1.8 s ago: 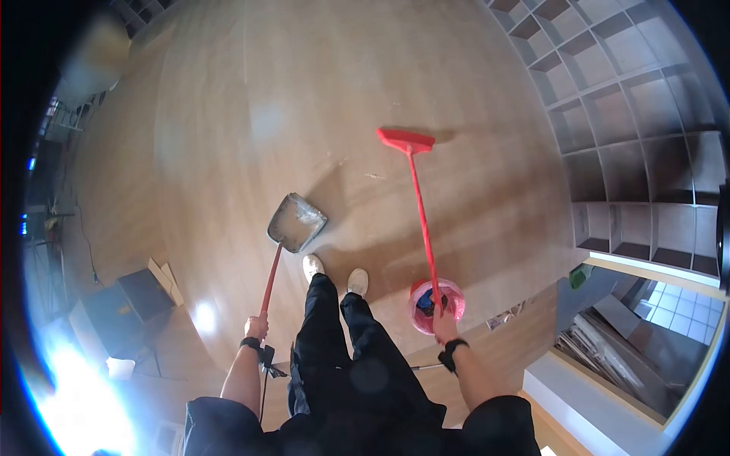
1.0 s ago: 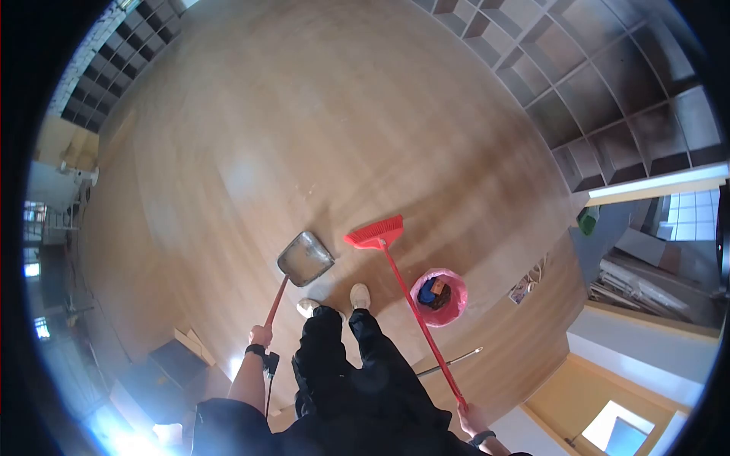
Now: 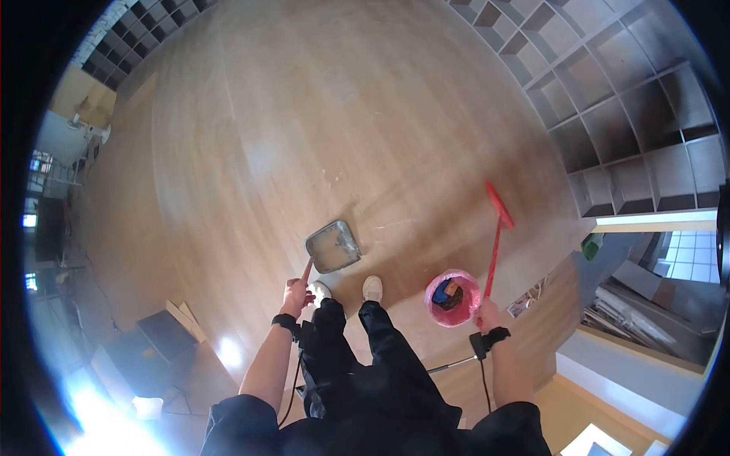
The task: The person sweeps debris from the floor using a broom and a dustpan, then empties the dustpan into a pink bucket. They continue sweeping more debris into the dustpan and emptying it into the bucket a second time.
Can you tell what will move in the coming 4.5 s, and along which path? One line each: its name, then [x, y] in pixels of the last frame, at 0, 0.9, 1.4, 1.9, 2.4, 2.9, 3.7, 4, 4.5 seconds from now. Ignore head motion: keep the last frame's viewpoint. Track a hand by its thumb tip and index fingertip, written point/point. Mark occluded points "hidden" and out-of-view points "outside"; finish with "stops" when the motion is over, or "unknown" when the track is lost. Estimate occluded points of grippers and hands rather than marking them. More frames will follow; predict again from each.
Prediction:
red broom: [496, 245] [399, 284] [389, 218] [427, 249] [453, 291] [468, 263] [374, 280] [354, 284] [389, 272]
metal dustpan with long red handle: [330, 249] [320, 246] [317, 244] [321, 240] [333, 237] [339, 233] [320, 226] stops
left hand: [305, 282]/[307, 286] [324, 270]/[322, 269] [307, 264]/[308, 267] [322, 259]/[317, 260] [332, 258]/[323, 259] [326, 246]/[325, 254] [330, 242]/[327, 244] [329, 245]/[328, 248] [315, 239]/[314, 243]
right hand: [489, 298]/[486, 310] [423, 387]/[419, 402] [424, 301]/[424, 318] [478, 336]/[483, 347] [499, 385]/[498, 400] [479, 353]/[475, 370] [403, 388]/[400, 406] [400, 410]/[399, 428] [423, 403]/[419, 425]

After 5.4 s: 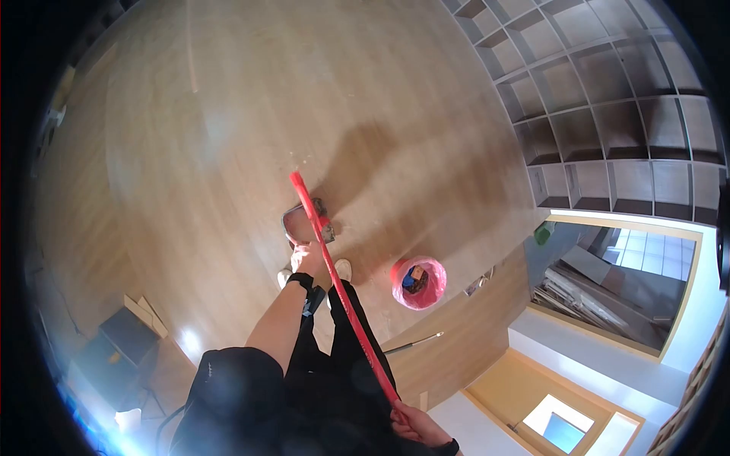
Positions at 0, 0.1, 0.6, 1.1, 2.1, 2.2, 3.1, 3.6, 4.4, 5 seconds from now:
red broom: [341, 291] [345, 295] [391, 302] [366, 303] [359, 307] [367, 299] [333, 297] [305, 321] [412, 291] [365, 342]
metal dustpan with long red handle: [303, 226] [306, 226] [298, 232] [285, 233] [284, 237] [282, 239] [263, 241] [265, 237] [264, 267] [266, 285]
left hand: [314, 244]/[308, 247] [312, 242]/[306, 248] [274, 254]/[272, 254] [277, 245]/[274, 247] [265, 252]/[257, 257] [260, 254]/[252, 262] [269, 259]/[269, 260] [272, 252]/[268, 257] [232, 315]/[236, 321] [244, 305]/[247, 310]
right hand: [398, 403]/[399, 420] [410, 404]/[411, 421] [432, 401]/[433, 416] [396, 400]/[400, 416] [420, 413]/[420, 427] [422, 406]/[423, 420] [374, 396]/[378, 412] [381, 409]/[385, 424] [441, 368]/[440, 380] [404, 418]/[407, 427]

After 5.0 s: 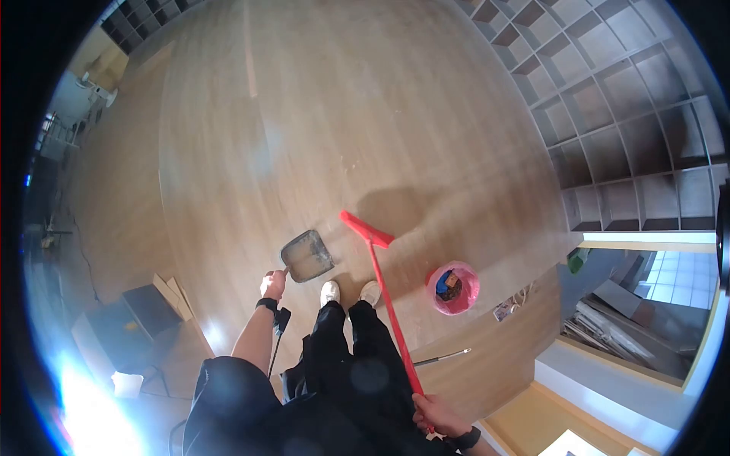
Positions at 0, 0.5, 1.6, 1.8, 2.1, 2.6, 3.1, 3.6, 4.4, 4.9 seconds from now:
red broom: [390, 310] [325, 330] [333, 279] [326, 294] [309, 317] [326, 294] [313, 320] [318, 321] [426, 295] [501, 363]
metal dustpan with long red handle: [305, 258] [298, 258] [279, 262] [281, 260] [281, 261] [282, 263] [279, 265] [277, 269] [310, 238] [374, 259]
left hand: [280, 272]/[282, 279] [287, 267]/[286, 276] [270, 274]/[276, 279] [275, 273]/[279, 276] [278, 270]/[280, 275] [265, 280]/[271, 287] [272, 279]/[275, 284] [253, 291]/[258, 293] [277, 309]/[281, 298] [305, 318]/[308, 309]
right hand: [416, 395]/[418, 407] [392, 411]/[399, 423] [378, 355]/[386, 368] [379, 373]/[388, 387] [383, 394]/[392, 406] [391, 388]/[400, 399] [383, 402]/[393, 411] [427, 424]/[431, 434] [448, 404]/[449, 415] outside

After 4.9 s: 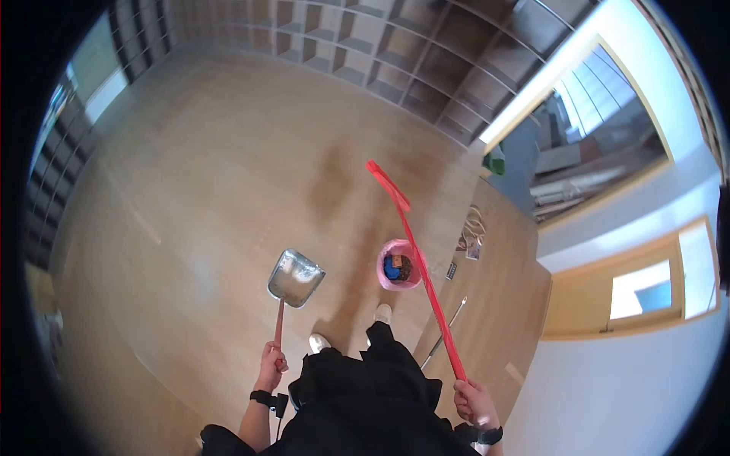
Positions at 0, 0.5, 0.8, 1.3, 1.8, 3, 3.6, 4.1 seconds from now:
red broom: [427, 279] [499, 284] [509, 280] [507, 278] [495, 285] [488, 285] stops
metal dustpan with long red handle: [293, 282] [391, 224] [438, 220] [462, 231] [440, 248] [415, 260] stops
left hand: [280, 354]/[278, 346] [371, 359]/[367, 346] [419, 342]/[417, 332] [452, 348]/[448, 339] [413, 363]/[410, 354] [376, 358]/[366, 366] [375, 349]/[366, 355] [379, 355]/[373, 360]
right hand: [460, 383]/[461, 390] [507, 357]/[507, 364] [517, 342]/[518, 347] [516, 333]/[516, 338] [511, 338]/[511, 342] stops

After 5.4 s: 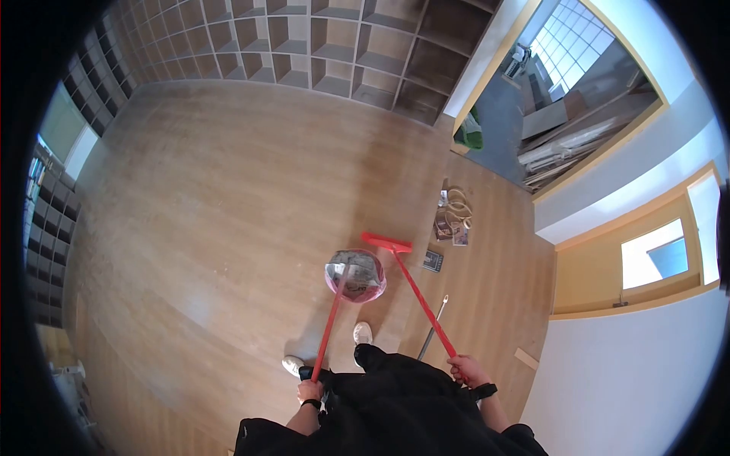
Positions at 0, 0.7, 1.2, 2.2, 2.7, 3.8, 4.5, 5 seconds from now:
red broom: [421, 300] [421, 301] [423, 303] [419, 293] [407, 333] [383, 351] [385, 340] [393, 319]
metal dustpan with long red handle: [350, 271] [350, 268] [331, 238] [217, 292] [202, 347] [201, 338] [211, 382] [215, 386]
left hand: [316, 382]/[314, 385] [311, 385]/[309, 387] [300, 380]/[297, 385] [237, 378]/[229, 388] [214, 394]/[209, 401] [214, 390]/[209, 399] [229, 417]/[228, 427] [232, 429]/[231, 440]
right hand: [450, 360]/[452, 363] [449, 361]/[451, 363] [446, 358]/[448, 361] [430, 342]/[432, 352] [416, 392]/[420, 403] [390, 403]/[387, 418] [387, 394]/[394, 403] [399, 378]/[398, 391]

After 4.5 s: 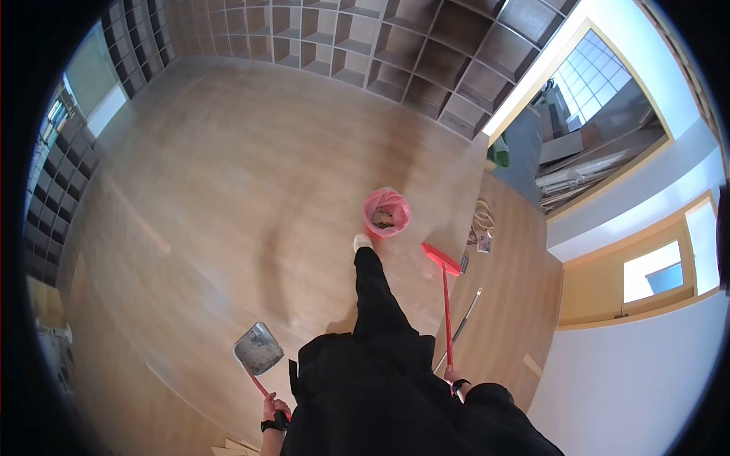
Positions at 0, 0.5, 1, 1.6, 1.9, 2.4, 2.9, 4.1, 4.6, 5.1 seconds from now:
red broom: [447, 311] [462, 288] [451, 264] [443, 314] [440, 342] [464, 299] [469, 272] [438, 314] [424, 351] [401, 377]
metal dustpan with long red handle: [257, 351] [264, 354] [285, 335] [306, 313] [303, 307] [300, 322] [289, 311] [292, 289] [317, 322] [307, 337]
left hand: [274, 392]/[271, 405] [280, 405]/[276, 419] [291, 404]/[286, 419] [294, 374]/[287, 384] [295, 369]/[287, 379] [293, 368]/[287, 377] [294, 375]/[289, 389] [280, 350]/[278, 360] [290, 369]/[284, 376] [285, 379]/[278, 385]
right hand: [447, 363]/[450, 374] [467, 341]/[462, 356] [459, 312]/[459, 324] [464, 379]/[465, 393] [467, 415]/[468, 428] [487, 372]/[485, 387] [479, 321]/[477, 328] [434, 378]/[431, 388] [421, 409]/[417, 421] [387, 448]/outside

